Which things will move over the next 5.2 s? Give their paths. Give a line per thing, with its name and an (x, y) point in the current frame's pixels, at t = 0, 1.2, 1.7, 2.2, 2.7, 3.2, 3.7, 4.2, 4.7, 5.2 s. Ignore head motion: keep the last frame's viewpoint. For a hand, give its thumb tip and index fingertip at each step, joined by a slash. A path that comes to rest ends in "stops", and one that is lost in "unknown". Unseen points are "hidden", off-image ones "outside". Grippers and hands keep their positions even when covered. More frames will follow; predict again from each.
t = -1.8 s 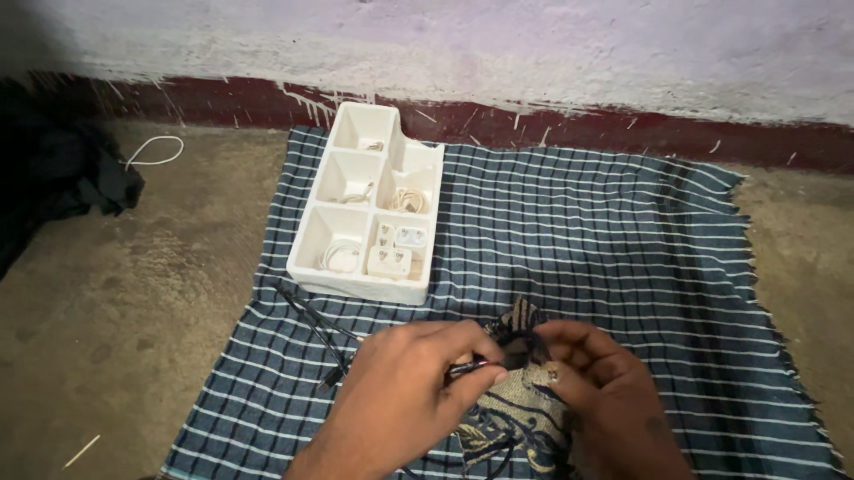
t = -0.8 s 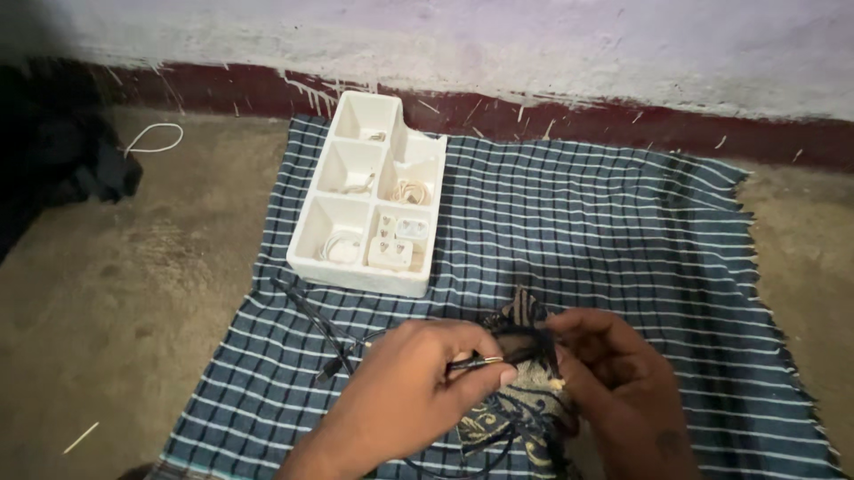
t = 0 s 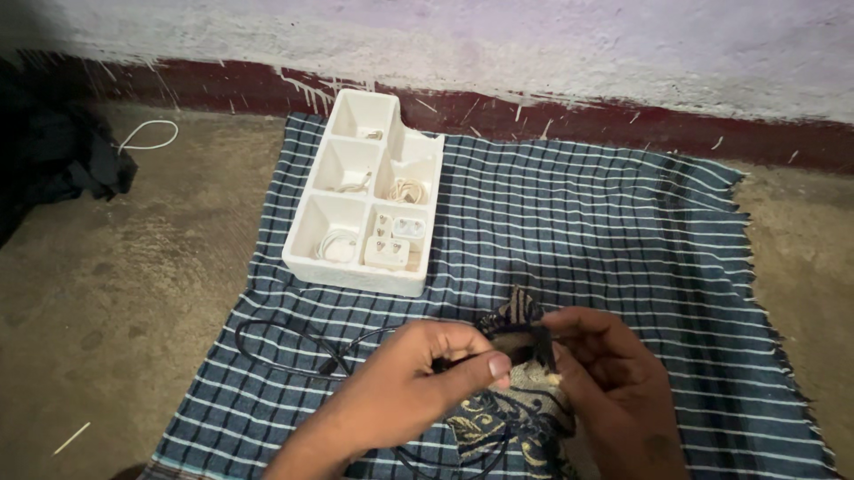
left hand: (508, 368)/(506, 391) (518, 394)/(506, 398) (517, 394)/(510, 392) (506, 380)/(497, 373) (519, 371)/(522, 349) (518, 354)/(508, 344) (503, 380)/(498, 366) (499, 377)/(497, 366) (504, 376)/(499, 368) (503, 378)/(490, 375)
right hand: (553, 358)/(547, 321) (544, 368)/(535, 323) (546, 374)/(535, 320) (543, 377)/(532, 320) (550, 366)/(545, 320) (556, 364)/(552, 324) (561, 372)/(559, 320) (563, 369)/(560, 323) (558, 363)/(558, 323) (557, 367)/(557, 341)

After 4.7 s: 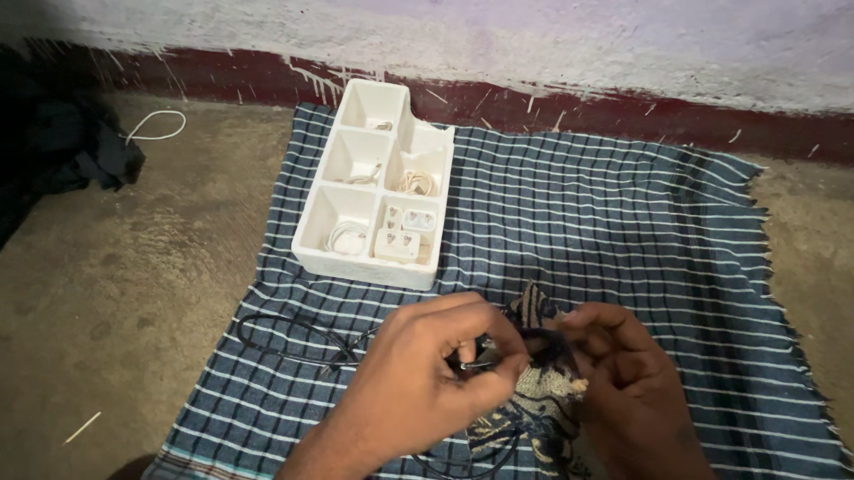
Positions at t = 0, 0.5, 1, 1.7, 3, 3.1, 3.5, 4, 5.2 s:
black USB cable: (342, 353) (340, 354) (340, 354) (338, 356) (447, 272) (449, 271) (448, 261) (444, 279) (405, 242)
beige and navy patterned rag: (534, 400) (526, 397) (524, 396) (525, 397) (514, 391) stops
left hand: (515, 371)/(509, 363) (514, 372)/(500, 370) (511, 364)/(507, 349) (518, 361)/(504, 349) (396, 238)/(418, 242) (379, 232)/(402, 234) (470, 285)/(491, 290) (424, 253)/(457, 258) (481, 300)/(500, 294)
right hand: (567, 359)/(567, 318) (566, 362)/(566, 336) (558, 357)/(562, 328) (567, 344)/(572, 317) (525, 360)/(512, 348) (529, 355)/(513, 345) (528, 358)/(517, 350) (531, 359)/(512, 356) (534, 362)/(513, 355)

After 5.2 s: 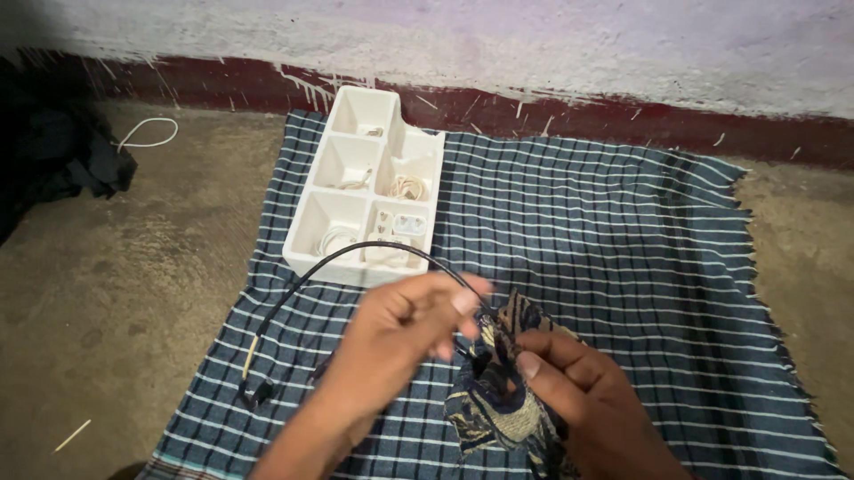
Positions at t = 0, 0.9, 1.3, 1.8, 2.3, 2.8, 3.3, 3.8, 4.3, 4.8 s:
black USB cable: (394, 245) (383, 225) (362, 228) (344, 224) (322, 233) (308, 207) (276, 260) (269, 299) (257, 328) (265, 354)
beige and navy patterned rag: (504, 396) (512, 394) (509, 391) (505, 394) (504, 393) (507, 394) (506, 392) (506, 390) (502, 384) (520, 374)
left hand: (469, 302)/(488, 296) (471, 290)/(498, 310) (470, 291)/(493, 303) (424, 266)/(447, 269) (465, 292)/(481, 299) (451, 274)/(471, 285) (444, 272)/(462, 289) (465, 291)/(476, 288) (474, 295)/(484, 295) (468, 297)/(477, 286)
right hand: (523, 363)/(504, 356) (522, 366)/(498, 366) (533, 356)/(512, 361) (532, 360)/(511, 365) (528, 363)/(507, 362) (530, 361)/(508, 363) (532, 358)/(512, 358) (531, 351)/(516, 351) (532, 352)/(511, 355) (600, 317)/(567, 321)

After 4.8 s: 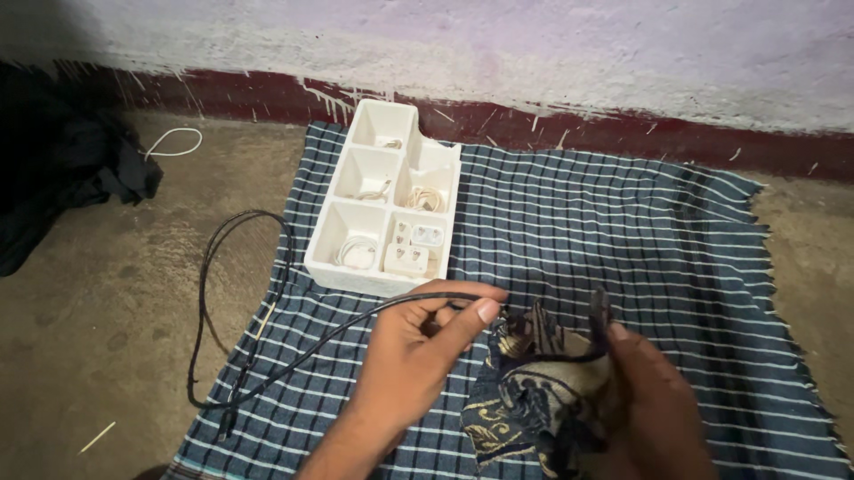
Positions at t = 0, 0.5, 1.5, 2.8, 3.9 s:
black USB cable: (294, 363) (259, 392) (263, 366) (299, 348) (408, 266)
beige and navy patterned rag: (536, 389) (548, 407) (529, 410) (524, 417) (528, 418)
left hand: (489, 312)/(498, 301) (538, 406)/(549, 378) (505, 330)/(507, 340) (419, 265)/(447, 239) (480, 296)/(508, 304)
right hand: (618, 334)/(584, 338) (571, 357)/(545, 359) (554, 352)/(540, 346) (569, 367)/(525, 368) (569, 380)/(527, 384)

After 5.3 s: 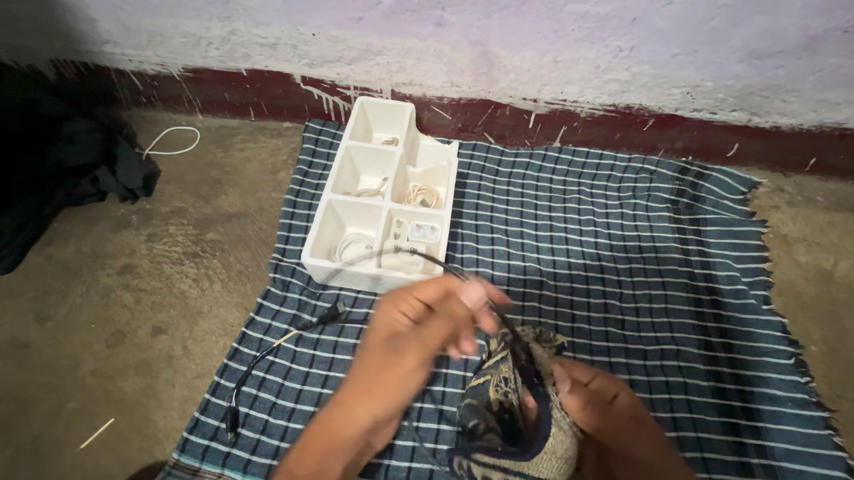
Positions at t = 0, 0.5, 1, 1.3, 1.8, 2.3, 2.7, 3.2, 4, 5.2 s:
black USB cable: (414, 253) (359, 225) (310, 215) (290, 253) (286, 274) (290, 285) (292, 296) (301, 298) (310, 305) (308, 305)
left hand: (474, 293)/(495, 307) (427, 257)/(454, 265) (417, 257)/(445, 267) (424, 254)/(447, 261) (430, 260)/(459, 266) (444, 277)/(469, 281) (434, 263)/(464, 268) (487, 288)/(500, 297) (501, 322)/(510, 317) (492, 310)/(499, 307)
right hand: (557, 372)/(515, 367) (561, 365)/(518, 364) (569, 359)/(523, 357) (568, 364)/(522, 365) (564, 359)/(525, 361) (547, 356)/(512, 361) (538, 363)/(504, 366) (544, 356)/(513, 360) (546, 353)/(516, 357) (558, 348)/(537, 348)

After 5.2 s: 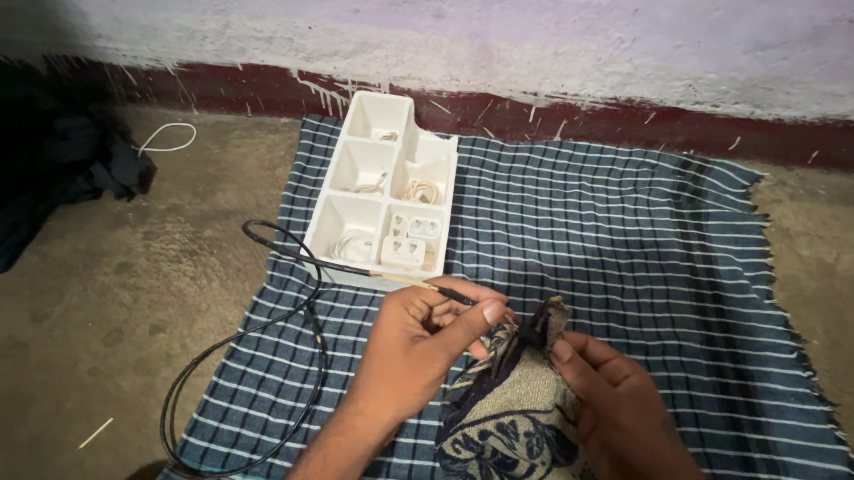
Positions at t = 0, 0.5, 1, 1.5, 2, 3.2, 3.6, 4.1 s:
black USB cable: (310, 304) (306, 312) (308, 321) stops
beige and navy patterned rag: (514, 411) (511, 413) (500, 416) (506, 413) (511, 418) (499, 419) (504, 412) (514, 420)
left hand: (497, 308)/(504, 305) (501, 326)/(491, 321) (513, 343)/(503, 337) (514, 340)/(499, 335) (527, 360)/(508, 356) (516, 345)/(497, 343) (499, 327)/(480, 327) (536, 352)/(536, 339)
right hand: (562, 346)/(541, 346) (563, 346)/(545, 347) (547, 352)/(529, 362) (567, 338)/(547, 333) (564, 349)/(537, 360) (554, 366)/(522, 354) (572, 337)/(552, 336) (568, 346)/(540, 344)

